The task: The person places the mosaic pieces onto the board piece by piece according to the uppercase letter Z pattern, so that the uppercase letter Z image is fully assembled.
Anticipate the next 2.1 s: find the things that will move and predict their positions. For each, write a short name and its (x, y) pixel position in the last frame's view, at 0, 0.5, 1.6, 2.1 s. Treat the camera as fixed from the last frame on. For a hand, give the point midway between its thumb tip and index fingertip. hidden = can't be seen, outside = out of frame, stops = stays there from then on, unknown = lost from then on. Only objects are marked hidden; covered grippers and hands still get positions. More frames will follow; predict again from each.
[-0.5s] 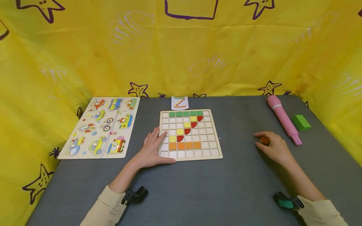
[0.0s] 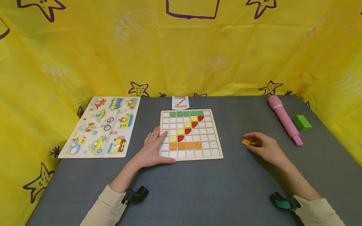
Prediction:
orange square mosaic tile: (246, 142) (241, 142) (208, 144) hidden
right hand: (245, 142) (240, 142) (206, 144) unknown

